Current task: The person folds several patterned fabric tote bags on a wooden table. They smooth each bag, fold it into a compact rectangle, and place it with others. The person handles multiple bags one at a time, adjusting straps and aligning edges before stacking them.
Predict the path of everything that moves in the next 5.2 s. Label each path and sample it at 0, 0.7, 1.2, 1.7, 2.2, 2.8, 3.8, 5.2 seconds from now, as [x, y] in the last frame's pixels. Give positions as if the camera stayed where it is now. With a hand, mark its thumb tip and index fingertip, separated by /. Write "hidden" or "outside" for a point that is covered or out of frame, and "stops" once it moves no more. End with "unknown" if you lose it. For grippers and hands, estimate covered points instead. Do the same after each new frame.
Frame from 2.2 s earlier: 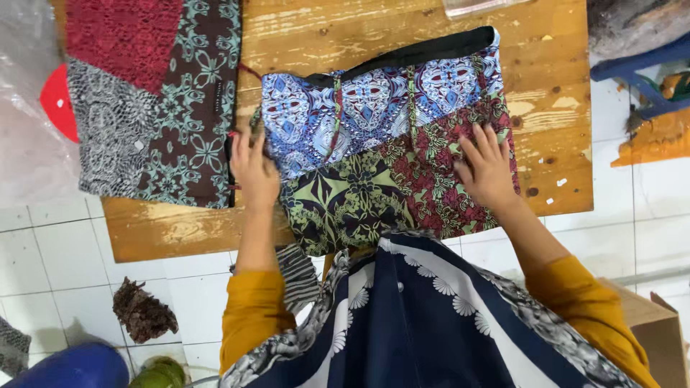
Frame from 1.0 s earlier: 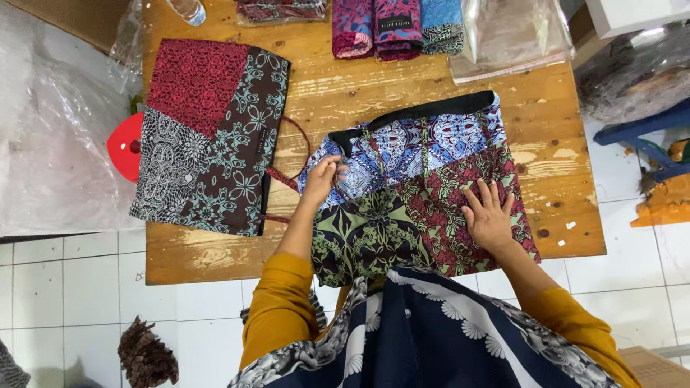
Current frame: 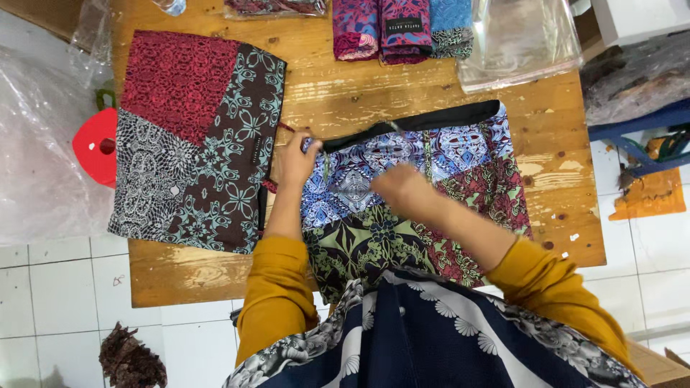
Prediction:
blue, green and maroon patchwork tote bag: [415, 199] [406, 199] [401, 191] [410, 191] [410, 189] [410, 186] [428, 194] [415, 179]
left hand: [310, 140]/[302, 137] [303, 149]/[301, 129] [299, 143]/[296, 140] [318, 107]/[295, 92] [314, 122]/[313, 114] [336, 150]/[327, 126] [326, 274]/[333, 260] [313, 202]/[308, 198]
right hand: [385, 191]/[380, 191] [448, 133]/[453, 113] [497, 110]/[503, 108] [451, 142]/[454, 131] [483, 158]/[485, 150] [417, 187]/[421, 161] [554, 252]/[550, 240] [520, 138]/[524, 148]

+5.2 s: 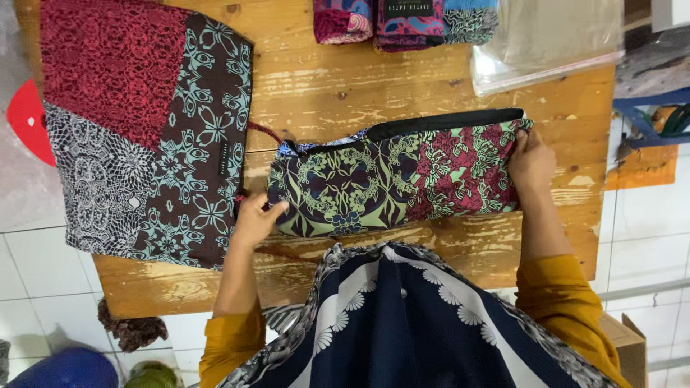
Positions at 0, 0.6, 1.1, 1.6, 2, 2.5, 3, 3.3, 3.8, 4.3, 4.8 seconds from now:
blue, green and maroon patchwork tote bag: [399, 176] [405, 163] [400, 162] [405, 161] [402, 155] [405, 181] [340, 188] [330, 184] [335, 183] [330, 191] [323, 182]
left hand: [284, 203]/[280, 194] [279, 160]/[272, 158] [291, 150]/[278, 147] [331, 154]/[318, 127] [318, 147]/[309, 121] [329, 179]/[320, 159] [288, 259]/[275, 254] [288, 268]/[285, 253] [299, 265]/[299, 258] [306, 273]/[303, 266] [324, 272]/[312, 246]
right hand: [522, 130]/[524, 140] [544, 107]/[542, 114] [532, 105]/[535, 104] [470, 131]/[483, 103] [487, 109]/[504, 81] [495, 127]/[500, 120] [380, 97]/[368, 73] [353, 156]/[342, 127] [327, 189]/[315, 160] [311, 246]/[299, 222] [296, 174]/[288, 146]

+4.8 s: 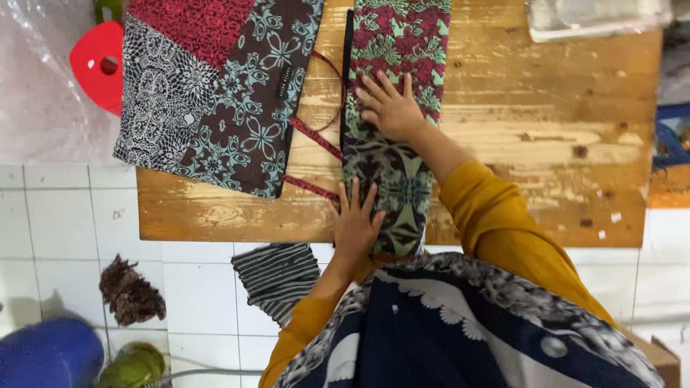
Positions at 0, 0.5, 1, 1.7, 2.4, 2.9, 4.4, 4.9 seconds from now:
blue, green and maroon patchwork tote bag: [394, 124] [381, 121] [383, 133] [386, 118] [387, 109] [383, 103] [385, 100] [384, 110]
left hand: [384, 216]/[375, 189] [381, 209]/[368, 182] [384, 207]/[372, 181] [349, 196]/[369, 185] [357, 177]/[354, 174] [355, 166]/[347, 167] [356, 150]/[343, 151] [376, 160]/[387, 113]
right hand: [366, 117]/[361, 91] [368, 56]/[369, 29] [405, 234]/[390, 204] [437, 215]/[431, 200] [435, 162]/[445, 143] [419, 191]/[398, 168] [397, 152]/[396, 130] [403, 105]/[397, 87]

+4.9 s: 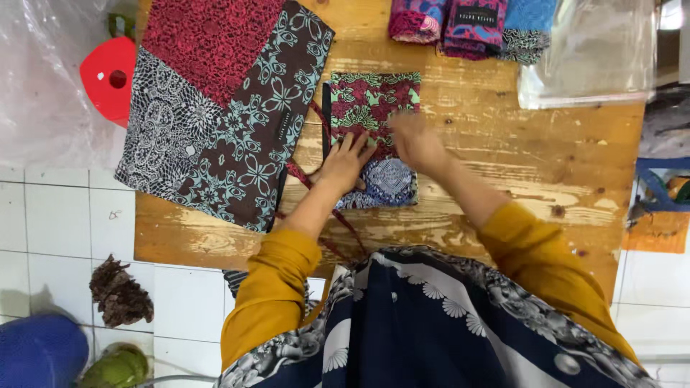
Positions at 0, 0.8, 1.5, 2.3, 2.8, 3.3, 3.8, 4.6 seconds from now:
blue, green and maroon patchwork tote bag: [373, 140] [367, 157] [375, 168] [375, 164] [373, 169] [363, 188] [376, 191] [372, 202]
left hand: [361, 186]/[376, 143] [354, 194]/[377, 137] [365, 187]/[341, 140] [362, 181]/[360, 153] [359, 171]/[357, 160] [351, 182]/[354, 177] [347, 195]/[340, 183] [348, 211]/[327, 187]
right hand: [391, 138]/[387, 120] [391, 123]/[376, 108] [402, 160]/[384, 144] [390, 173]/[382, 147] [393, 147]/[390, 139] [397, 208]/[378, 189] [413, 200]/[417, 179] [410, 231]/[399, 207]

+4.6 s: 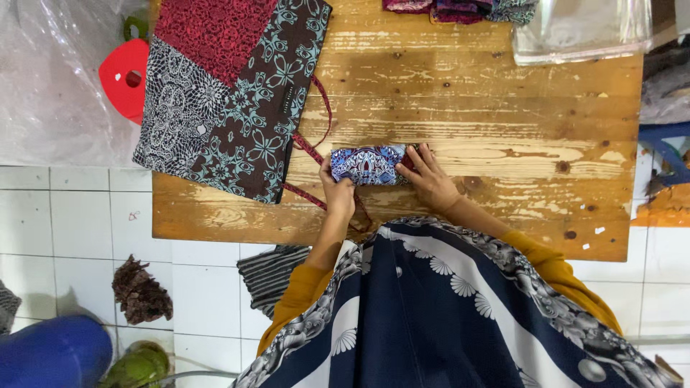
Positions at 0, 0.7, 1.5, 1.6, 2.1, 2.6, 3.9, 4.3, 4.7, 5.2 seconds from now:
blue, green and maroon patchwork tote bag: [373, 165] [376, 155] [391, 154] [393, 140] [398, 158] [395, 166] [480, 107] [525, 64] outside outside
left hand: [350, 176]/[329, 154] [379, 173]/[379, 147] [350, 174]/[357, 159] [351, 177]/[360, 164] [369, 176]/[382, 133] [367, 178]/[379, 150] [443, 167]/[423, 127] [474, 132]/[453, 102] [541, 39]/outside [549, 43]/[550, 3]
right hand: [412, 191]/[399, 165] [390, 151]/[391, 129] [419, 173]/[419, 162] [422, 179]/[418, 171] [425, 169]/[423, 140] [421, 174]/[414, 148] [466, 105]/[456, 109] [504, 70]/[494, 74] outside outside

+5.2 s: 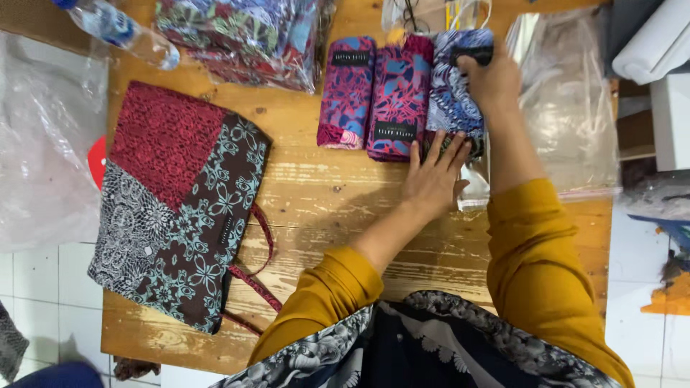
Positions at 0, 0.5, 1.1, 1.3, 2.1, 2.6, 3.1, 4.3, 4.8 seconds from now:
blue, green and maroon patchwork tote bag: [457, 97] [452, 85] [380, 155] [380, 155] [380, 155] [380, 155] hidden hidden hidden
red, brown and grey patchwork tote bag: [178, 205] [178, 205] [160, 191] [177, 193] [259, 242] [278, 233] [327, 254] [240, 355] [224, 347]
left hand: [466, 183]/[466, 144] [454, 198]/[462, 157] [170, 284]/[154, 275] [185, 287]/[176, 282] [206, 265]/[203, 261] [246, 269]/[257, 263] [211, 268]/[205, 256] outside/[198, 383] [161, 341]/[184, 321]
right hand: [462, 63]/[490, 36] [429, 83]/[436, 52] [250, 220]/[259, 223] [225, 229]/[238, 224] [250, 322]/[256, 297] [249, 365]/[250, 323] [350, 372]/[336, 349] outside/[223, 359] outside

